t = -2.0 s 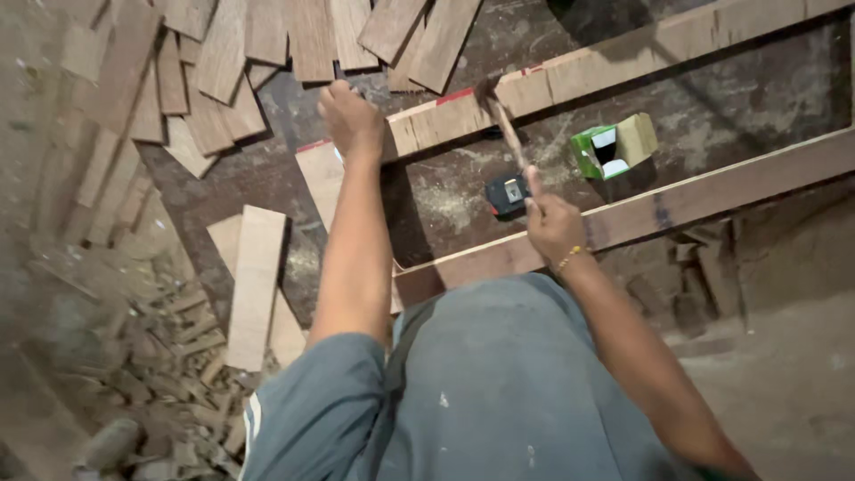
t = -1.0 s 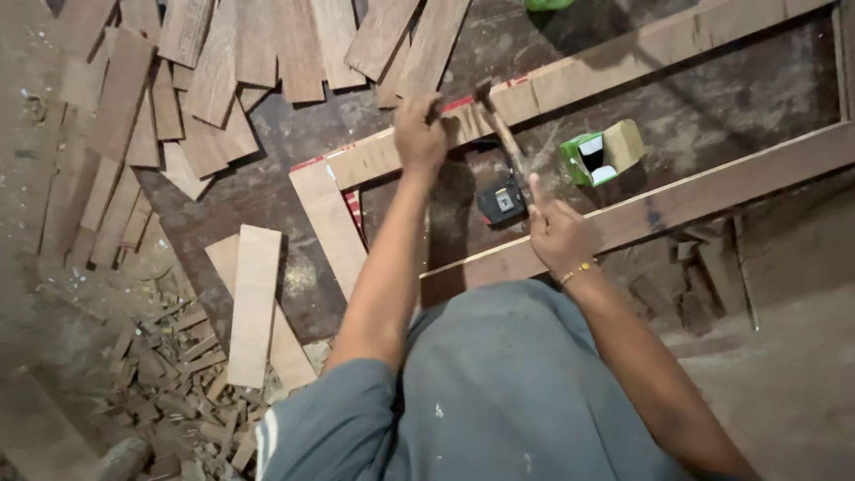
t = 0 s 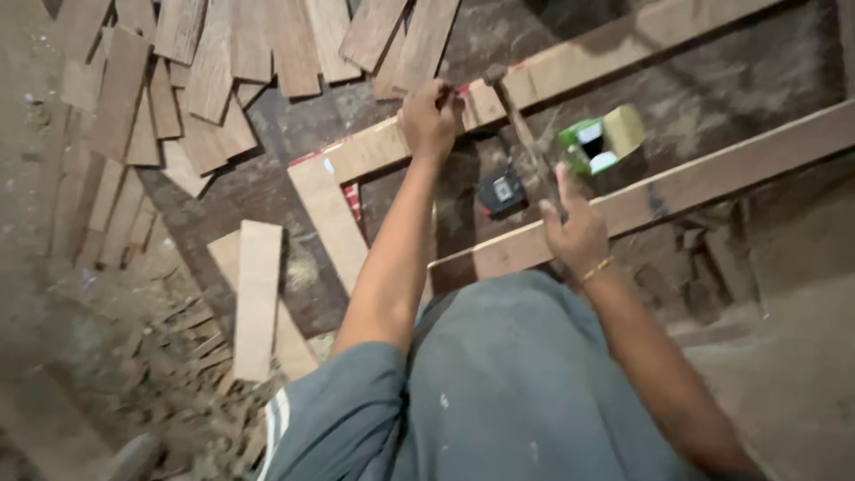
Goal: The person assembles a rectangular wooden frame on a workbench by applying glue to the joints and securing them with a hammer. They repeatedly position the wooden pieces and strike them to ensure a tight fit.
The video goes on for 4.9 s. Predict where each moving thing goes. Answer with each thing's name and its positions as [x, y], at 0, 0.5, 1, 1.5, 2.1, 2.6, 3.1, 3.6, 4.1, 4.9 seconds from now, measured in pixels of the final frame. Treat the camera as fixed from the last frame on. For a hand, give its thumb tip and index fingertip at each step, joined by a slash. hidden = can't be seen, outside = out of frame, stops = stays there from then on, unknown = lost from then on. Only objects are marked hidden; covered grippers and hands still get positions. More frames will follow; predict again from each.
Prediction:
wooden-handled hammer: [521, 130] [505, 129] [495, 129] [520, 120] [499, 130] [513, 121] [509, 128] [713, 129] [736, 128] [526, 130]
left hand: [452, 99]/[448, 92] [462, 100]/[459, 93] [460, 101]/[457, 95] [442, 107]/[433, 79] [434, 112]/[427, 78] [436, 109]/[427, 79] [453, 117]/[454, 86] [572, 154]/[569, 152] [605, 132]/[605, 131] [456, 95]/[450, 89]
right hand: [542, 207]/[554, 170] [533, 203]/[533, 167] [530, 196]/[525, 159] [535, 198]/[540, 166] [527, 193]/[530, 181] [536, 194]/[536, 158] [546, 193]/[551, 162] [701, 201]/[723, 169] [725, 200]/[742, 169] [572, 193]/[572, 156]

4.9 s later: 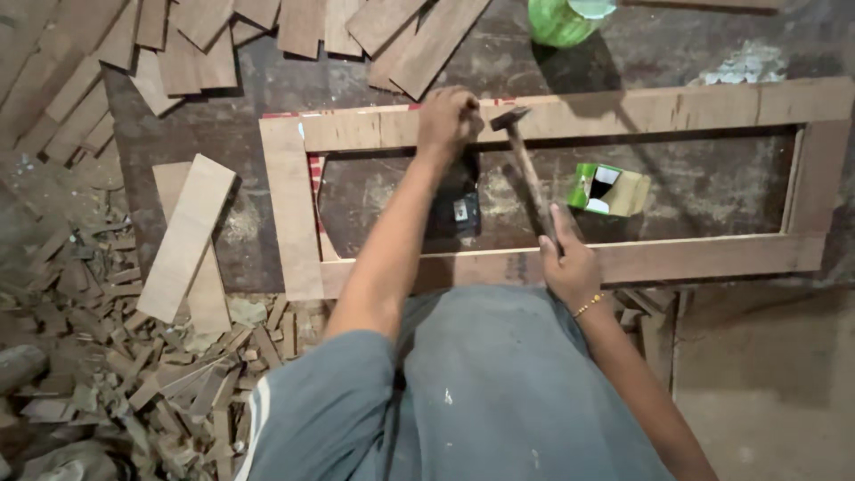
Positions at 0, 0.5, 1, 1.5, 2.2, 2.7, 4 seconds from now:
wooden-handled hammer: [526, 168] [510, 141] [544, 131] [513, 166] [552, 168] [527, 141] [517, 169]
left hand: [474, 112]/[471, 105] [474, 116]/[477, 106] [461, 112]/[460, 77] [462, 111]/[458, 78] [454, 116]/[454, 77] [453, 121]/[455, 76] [611, 208]/[607, 196]
right hand: [545, 239]/[557, 206] [537, 211]/[537, 173] [546, 208]/[555, 176] [538, 219]/[546, 186] [535, 230]/[555, 205] [542, 222]/[551, 187] [524, 239]/[537, 208]

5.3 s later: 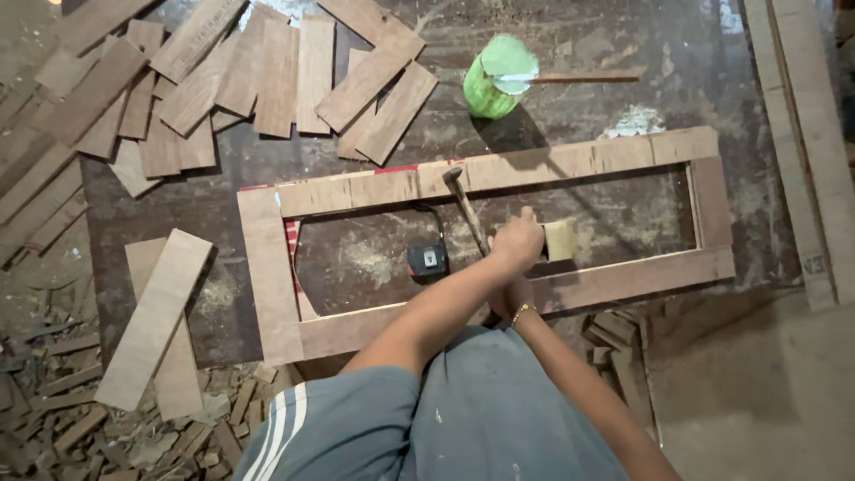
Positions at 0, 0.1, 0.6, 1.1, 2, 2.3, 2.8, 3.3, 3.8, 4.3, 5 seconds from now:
wooden-handled hammer: [468, 212] [469, 210] [471, 181] [466, 197] [461, 196] [523, 197] [460, 203] [474, 193] [480, 187] [483, 188] [474, 173]
small nails: hidden hidden [411, 206] [418, 175] hidden hidden hidden hidden hidden hidden [360, 203]
left hand: [533, 236]/[529, 236] [533, 243]/[529, 241] [424, 202]/[418, 193] [416, 174]/[418, 165] [409, 174]/[408, 148] [406, 177]/[406, 147] [411, 172]/[406, 149] [406, 170]/[402, 142] [539, 212]/[537, 210] [542, 215]/[539, 209] [361, 204]/[358, 204]
right hand: [488, 274]/[492, 262] [489, 274]/[492, 259] [497, 247]/[502, 218] [488, 248]/[498, 221] [487, 235]/[501, 242] [498, 235]/[498, 235] [485, 244]/[498, 242] [489, 251]/[499, 256] [492, 264]/[492, 251] [488, 262]/[492, 248] [488, 232]/[497, 227]

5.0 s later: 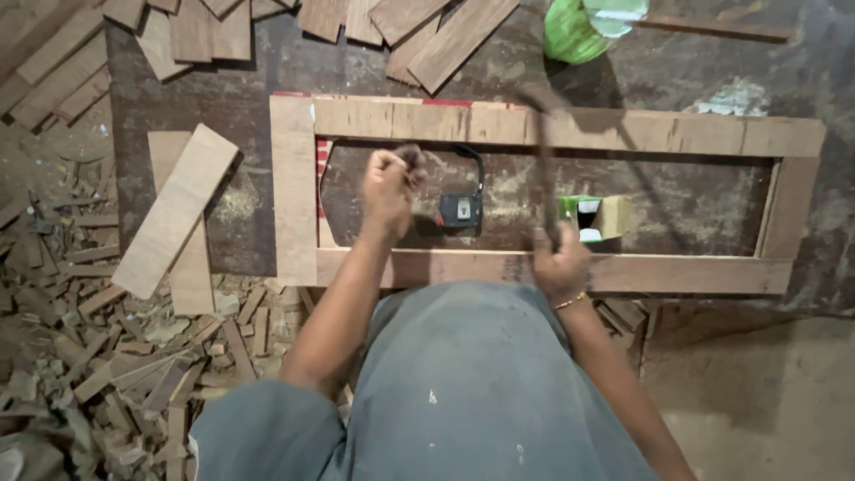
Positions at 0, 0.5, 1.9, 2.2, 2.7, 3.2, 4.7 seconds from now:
wooden-handled hammer: [544, 160] [514, 175] [430, 138] [429, 136] [426, 144] [447, 133] [437, 138]
small nails: [405, 160] [379, 159] [389, 122] [389, 122] hidden hidden [289, 153]
left hand: [406, 161]/[402, 161] [383, 157]/[375, 151] [390, 123]/[388, 119] [389, 125]/[388, 120] [363, 106]/[336, 92] [362, 105]/[337, 94] [277, 143]/[286, 146]
right hand: [539, 233]/[550, 228] [524, 237]/[535, 239] [484, 210]/[465, 170] [480, 205]/[462, 168] [481, 211]/[460, 171] [481, 200]/[470, 169] [484, 210]/[468, 188]

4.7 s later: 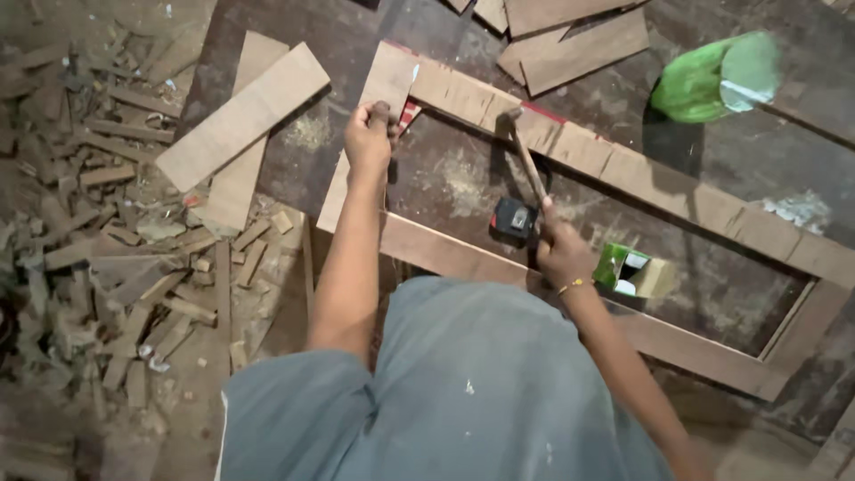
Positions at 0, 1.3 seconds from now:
wooden-handled hammer: [528, 160] [468, 89]
small nails: [389, 122] [407, 68]
left hand: [383, 108]/[389, 114] [412, 78]/[401, 35]
right hand: [544, 243]/[540, 217] [505, 186]/[499, 141]

